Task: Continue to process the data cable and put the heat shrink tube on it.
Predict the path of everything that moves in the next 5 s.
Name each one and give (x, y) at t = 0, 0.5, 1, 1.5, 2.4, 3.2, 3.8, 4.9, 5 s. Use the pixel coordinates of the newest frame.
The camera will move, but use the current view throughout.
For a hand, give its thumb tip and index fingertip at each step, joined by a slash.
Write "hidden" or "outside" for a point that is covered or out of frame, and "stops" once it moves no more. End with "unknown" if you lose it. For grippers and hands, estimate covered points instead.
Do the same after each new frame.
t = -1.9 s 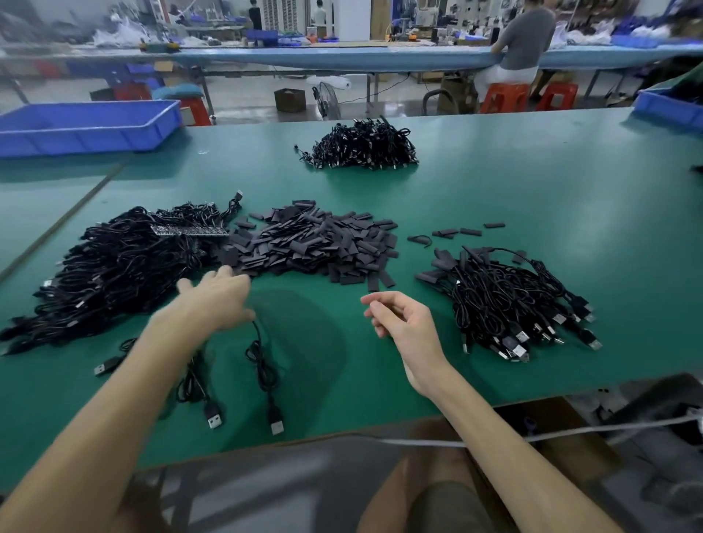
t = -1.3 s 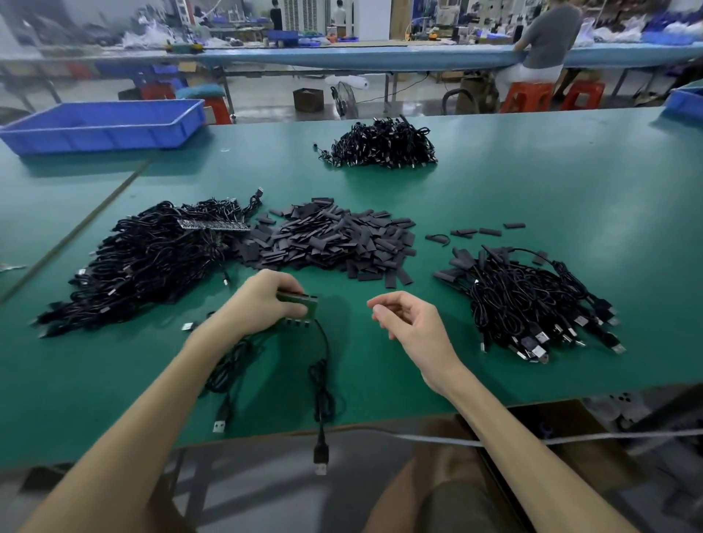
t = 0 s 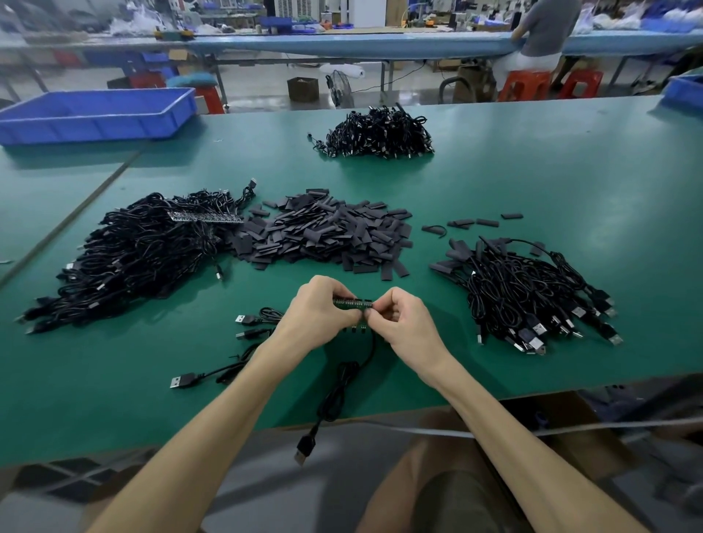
circuit board strip with attached black USB cables: (258, 343) (258, 343) (263, 347) (205, 342) (217, 344) stops
bundled black USB cable: (337, 390) (340, 387) (340, 392) (380, 373) (391, 371) (391, 373) (391, 372) (394, 377) (395, 377)
left hand: (359, 312)/(355, 305) (361, 310)/(353, 301) (352, 308)/(351, 306) (251, 292)/(265, 267) (355, 312)/(360, 302) (349, 303)/(349, 302) (363, 307)/(364, 289) (353, 305)/(352, 292) (352, 304)/(351, 293)
right hand: (364, 312)/(375, 317) (366, 310)/(375, 315) (367, 314)/(374, 318) (401, 285)/(394, 287) (393, 284)/(378, 279) (373, 292)/(366, 296) (374, 289)/(373, 306) (379, 293)/(383, 303) (378, 295)/(384, 305)

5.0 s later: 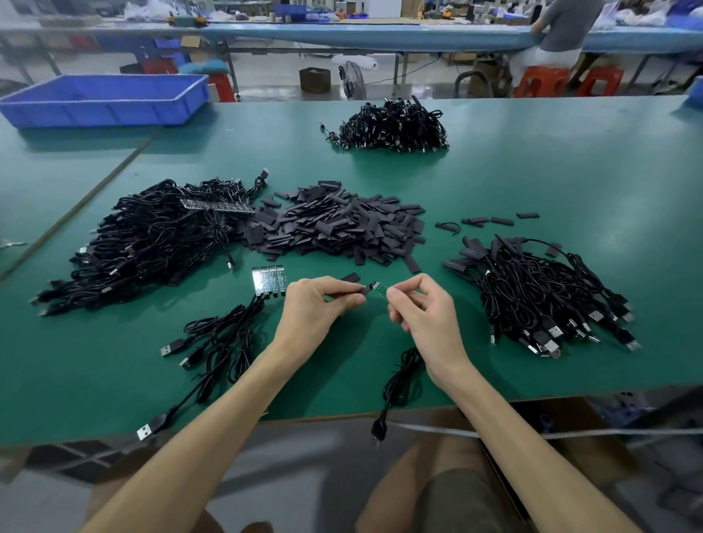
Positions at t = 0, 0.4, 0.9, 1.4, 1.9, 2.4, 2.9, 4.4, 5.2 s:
bundled black USB cable: (404, 375) (404, 375) (405, 377) (406, 378) (408, 374) (420, 377) stops
flat black heat shrink tube: (354, 292) (357, 292) (364, 296) (369, 298) (360, 297) (365, 299) (373, 298) stops
left hand: (363, 298)/(363, 288) (361, 300)/(363, 287) (361, 300)/(366, 285) (368, 297)/(373, 295) (349, 286)/(359, 295) (358, 289)/(362, 298) (366, 304)/(372, 288) (350, 303)/(368, 290) (360, 306)/(373, 295)
right hand: (390, 291)/(396, 301) (388, 294)/(393, 304) (388, 299)/(392, 306) (390, 286)/(388, 298) (377, 302)/(379, 291) (380, 303)/(380, 294) (385, 301)/(385, 295) stops

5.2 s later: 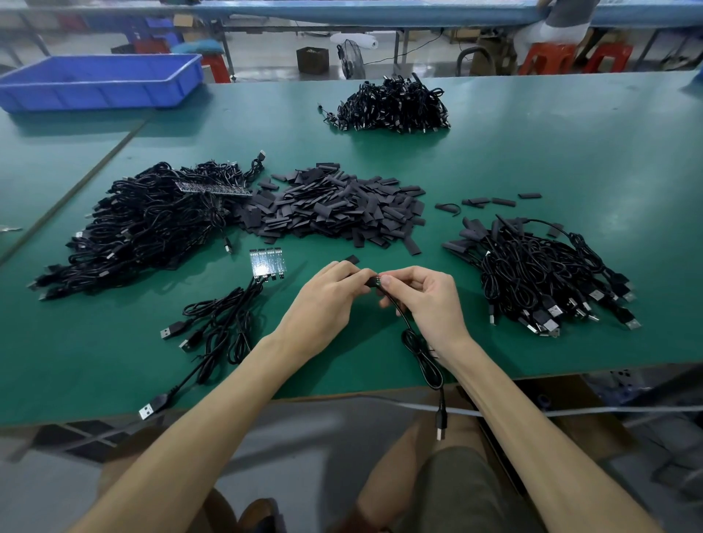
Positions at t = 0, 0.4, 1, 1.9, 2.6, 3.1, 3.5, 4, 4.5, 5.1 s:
bundled black USB cable: (421, 354) (408, 344) (412, 345) (412, 346) (415, 346) (418, 344) stops
flat black heat shrink tube: (370, 281) (355, 274) (359, 280) (364, 282) (360, 279) (368, 283) (372, 282) (373, 285) (361, 286) (359, 288)
left hand: (358, 287)/(371, 276) (333, 279)/(354, 268) (334, 283)/(362, 273) (350, 284)/(364, 283) (368, 286)/(370, 278) (367, 288)/(376, 272) (369, 290)/(376, 272) (370, 289)/(375, 274) (372, 293)/(374, 277) (372, 294)/(371, 285)
right hand: (383, 278)/(380, 279) (365, 289)/(369, 271) (376, 286)/(375, 282) (375, 286)/(374, 289) (380, 282)/(381, 279) (384, 284)/(383, 282) (385, 284)/(385, 281) (386, 285)/(384, 283) (381, 287)/(382, 286) (379, 290)/(380, 287)

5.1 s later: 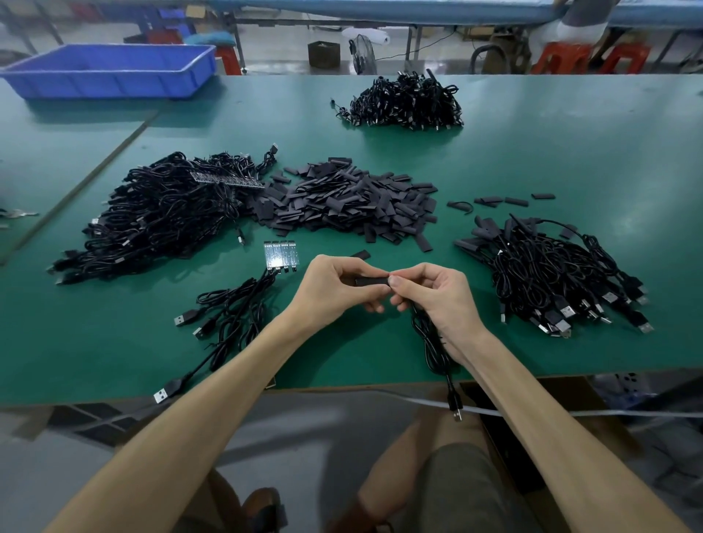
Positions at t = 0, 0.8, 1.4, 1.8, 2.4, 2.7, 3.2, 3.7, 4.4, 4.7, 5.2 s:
bundled black USB cable: (432, 341) (429, 340) (428, 344) (420, 344) (428, 344) (432, 342) (439, 345) (440, 343) (439, 343) (436, 341) (395, 321)
flat black heat shrink tube: (371, 281) (371, 278) (378, 285) (370, 281) (370, 280) (375, 276) (373, 281) (379, 276) (373, 271) (376, 264) (364, 223)
left hand: (385, 288)/(384, 278) (384, 286)/(386, 273) (379, 287)/(387, 273) (375, 285)/(381, 282) (382, 286)/(385, 282) (378, 274)/(386, 275) (379, 280)/(384, 283) (374, 269)/(380, 270) (365, 265)/(370, 260) (367, 257)/(372, 261) (371, 235)/(380, 250)
right hand: (392, 284)/(392, 281) (392, 281)/(393, 280) (391, 283)/(392, 282) (388, 282)/(391, 285) (388, 282)/(395, 284) (391, 280)/(398, 278) (388, 284)/(393, 282) (391, 281)/(394, 280) (389, 282)/(390, 275) (386, 279)/(390, 273) (401, 256)/(387, 273)

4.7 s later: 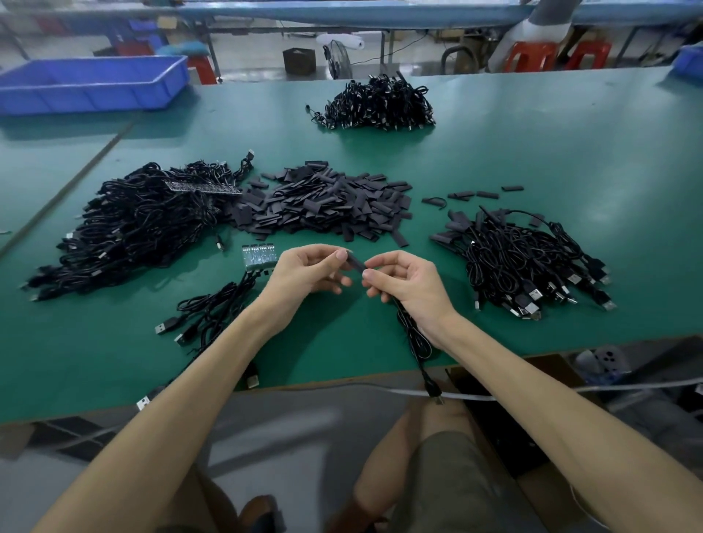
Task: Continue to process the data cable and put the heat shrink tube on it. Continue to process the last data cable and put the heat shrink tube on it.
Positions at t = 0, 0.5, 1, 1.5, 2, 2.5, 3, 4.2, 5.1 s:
circuit board strip with attached black USB cables: (220, 311) (220, 311) (220, 311) (220, 311) (220, 311) (230, 322) (278, 321) (283, 310) (229, 311)
bundled black USB cable: (415, 332) (375, 315) (360, 298) (396, 250) (496, 264) hidden hidden hidden hidden
bundled black USB cable: hidden hidden hidden hidden hidden hidden hidden (318, 290) (365, 318)
flat black heat shrink tube: (354, 262) (339, 222) hidden hidden hidden hidden hidden hidden hidden
left hand: (345, 255)/(350, 259) (347, 233)/(357, 248) (380, 238)/(381, 259) (400, 232)/(398, 237) (496, 229)/(492, 235) (286, 256)/(259, 250) (348, 285)/(339, 270) (325, 255)/(323, 250) (350, 259)/(332, 252)
right hand: (364, 276)/(368, 270) (377, 252)/(365, 270) (380, 250)/(367, 273) (400, 249)/(388, 259) (390, 266)/(382, 262) (383, 264)/(376, 265) (357, 275)/(359, 272) (373, 269)/(375, 273) (389, 253)/(381, 261)

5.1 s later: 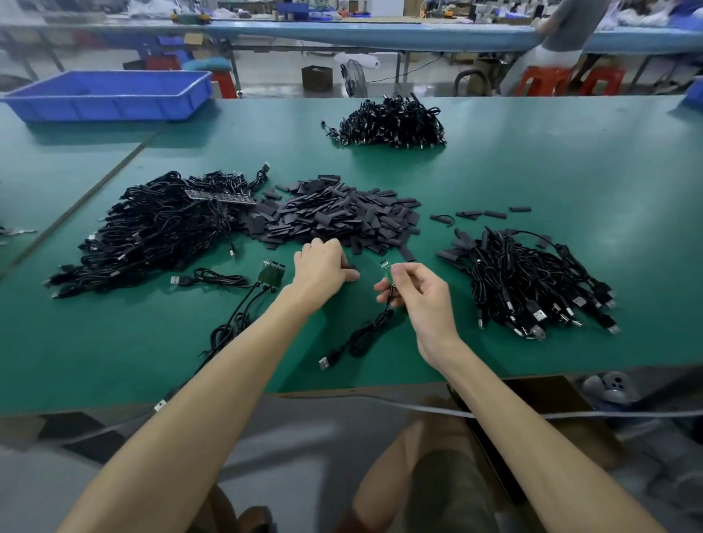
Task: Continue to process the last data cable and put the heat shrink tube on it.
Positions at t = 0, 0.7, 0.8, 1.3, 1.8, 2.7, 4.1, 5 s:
bundled black USB cable: (369, 331) (368, 340) (368, 341) (365, 341) (361, 350) (366, 357) stops
flat black heat shrink tube: (347, 267) (360, 279) (361, 283) (346, 289) (345, 274) (361, 277) (355, 281) (353, 292)
left hand: (357, 272)/(339, 265) (365, 285)/(358, 282) (367, 290)/(360, 287) (354, 287)/(349, 292) (341, 269)/(350, 269) (360, 287)/(363, 272) (354, 288)/(356, 275) (350, 300)/(352, 287)
right hand: (395, 268)/(387, 276) (374, 282)/(374, 285) (373, 282)/(373, 287) (385, 279)/(367, 278) (370, 282)/(367, 286) (368, 289)/(362, 291) (373, 287)/(368, 294) (369, 293)/(366, 299)

